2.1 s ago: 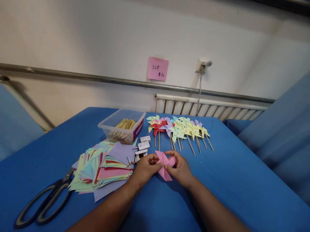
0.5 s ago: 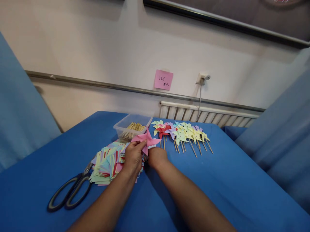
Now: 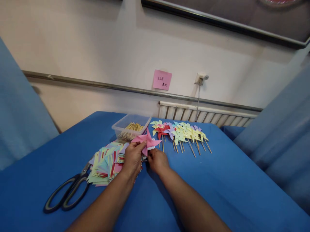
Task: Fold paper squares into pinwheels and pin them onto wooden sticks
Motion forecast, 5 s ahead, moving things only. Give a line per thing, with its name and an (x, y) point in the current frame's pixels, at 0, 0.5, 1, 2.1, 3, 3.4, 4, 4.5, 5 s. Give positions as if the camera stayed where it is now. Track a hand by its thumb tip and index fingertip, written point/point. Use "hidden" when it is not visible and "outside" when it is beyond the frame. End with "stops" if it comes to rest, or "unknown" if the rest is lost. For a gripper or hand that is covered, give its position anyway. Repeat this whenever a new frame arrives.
pink paper pinwheel: (147, 142) (147, 142) (163, 155) (164, 157) (159, 151) (160, 152) stops
left hand: (148, 142)/(146, 143) (149, 142)/(147, 143) (163, 154)/(160, 157) (165, 157)/(160, 159) (160, 151)/(156, 154) (161, 152)/(157, 155) stops

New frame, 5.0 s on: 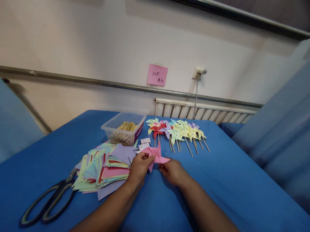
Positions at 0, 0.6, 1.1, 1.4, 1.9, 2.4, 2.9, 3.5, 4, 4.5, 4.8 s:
right hand: (162, 169)/(159, 172) (163, 167)/(160, 168) (161, 167)/(159, 166) (163, 167)/(160, 165) (163, 167)/(161, 166) (164, 168)/(159, 168) (165, 168)/(163, 170) (168, 167)/(164, 169) (172, 165)/(170, 164) stops

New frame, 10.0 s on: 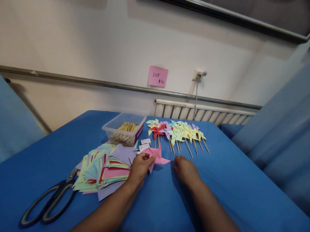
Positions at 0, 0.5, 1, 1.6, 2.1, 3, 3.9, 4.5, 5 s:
right hand: (177, 167)/(176, 165) (179, 167)/(176, 165) (178, 166)/(177, 167) (180, 164)/(176, 165) (171, 163)/(168, 164) (173, 168)/(172, 168) (173, 164)/(172, 167) (175, 162)/(174, 164) (176, 166)/(173, 168)

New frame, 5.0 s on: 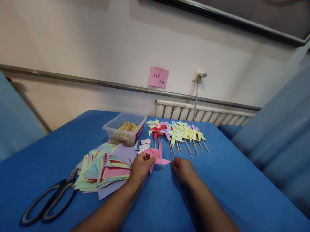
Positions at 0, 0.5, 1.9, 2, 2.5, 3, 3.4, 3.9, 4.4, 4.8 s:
left hand: (157, 156)/(152, 160) (157, 156)/(152, 161) (163, 160)/(160, 161) (163, 160)/(160, 161) (164, 160)/(162, 159) stops
right hand: (176, 166)/(173, 168) (176, 165)/(175, 167) (167, 160)/(166, 162) (167, 160)/(166, 162) (166, 160)/(165, 163) (165, 161)/(165, 164) (164, 161)/(165, 164) (165, 161)/(164, 161) (166, 162)/(163, 163) (165, 162)/(163, 163)

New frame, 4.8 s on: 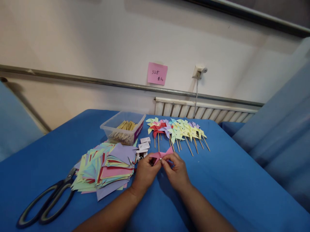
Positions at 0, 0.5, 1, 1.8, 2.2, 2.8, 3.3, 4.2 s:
left hand: (161, 161)/(162, 159) (160, 161)/(162, 162) (160, 161)/(162, 159) (161, 157)/(159, 157) (161, 157)/(158, 158) (157, 156)/(153, 157) (162, 160)/(157, 161) (163, 161)/(159, 161)
right hand: (164, 161)/(162, 162) (163, 159)/(162, 161) (164, 160)/(162, 161) (165, 160)/(162, 157) (164, 159)/(161, 158) (171, 161)/(169, 159) (171, 161)/(170, 159) (171, 159)/(169, 156)

